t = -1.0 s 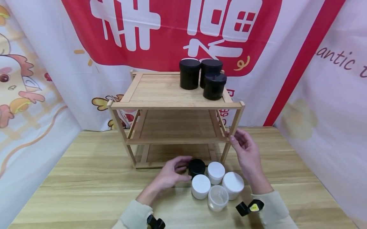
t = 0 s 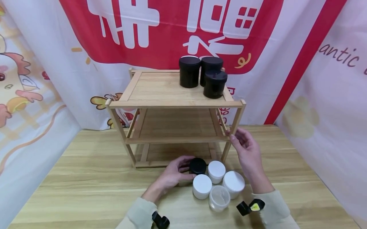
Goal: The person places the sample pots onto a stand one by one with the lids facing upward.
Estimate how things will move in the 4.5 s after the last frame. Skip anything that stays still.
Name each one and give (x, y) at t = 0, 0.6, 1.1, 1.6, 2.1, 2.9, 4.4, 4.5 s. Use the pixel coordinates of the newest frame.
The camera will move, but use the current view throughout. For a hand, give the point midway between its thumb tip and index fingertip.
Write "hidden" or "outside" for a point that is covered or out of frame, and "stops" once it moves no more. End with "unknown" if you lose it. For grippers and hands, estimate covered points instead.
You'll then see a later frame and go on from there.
black sample pot: (198, 167) (198, 167) (193, 165) (191, 161) (189, 160) (180, 147) (168, 88) (171, 86)
left hand: (193, 167) (192, 167) (189, 163) (187, 160) (185, 158) (175, 144) (164, 81) (167, 80)

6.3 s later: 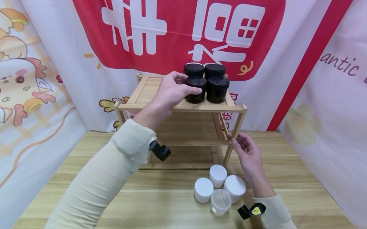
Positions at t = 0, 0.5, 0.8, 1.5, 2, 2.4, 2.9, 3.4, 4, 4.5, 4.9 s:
left hand: (190, 83) (191, 83) (190, 83) (179, 83) (186, 108) (190, 135) (197, 156) (197, 172) (196, 177) (196, 179) (196, 181)

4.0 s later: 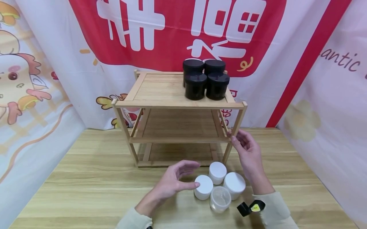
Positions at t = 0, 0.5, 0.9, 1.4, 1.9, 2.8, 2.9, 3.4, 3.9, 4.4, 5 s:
white sample pot: (203, 187) (203, 187) (203, 187) (203, 187) (203, 187) (203, 187) (203, 187) (203, 187) (199, 181) (195, 174) (184, 161)
left hand: (196, 174) (196, 177) (196, 178) (198, 181) (200, 184) (200, 186) (200, 186) (200, 187) (196, 181) (192, 173) (182, 159)

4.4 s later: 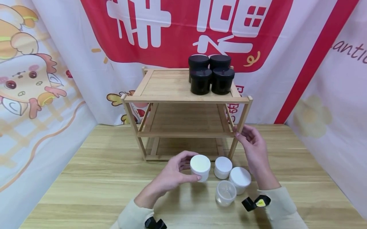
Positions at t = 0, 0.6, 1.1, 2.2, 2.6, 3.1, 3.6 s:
white sample pot: (200, 168) (190, 155) (179, 137) (159, 84) (159, 74) (170, 70) (171, 67)
left hand: (198, 167) (187, 153) (176, 136) (157, 78) (157, 68) (167, 66) (168, 62)

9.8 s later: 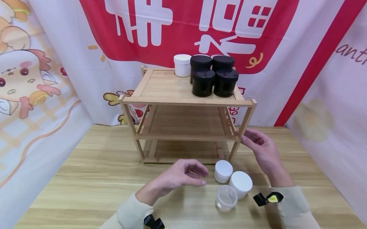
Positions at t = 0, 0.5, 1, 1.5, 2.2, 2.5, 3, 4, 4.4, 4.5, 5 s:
left hand: (203, 177) (211, 189) (214, 191) (220, 197) (221, 200) (223, 201) (221, 202) (222, 203) (222, 203) (222, 203) (218, 196)

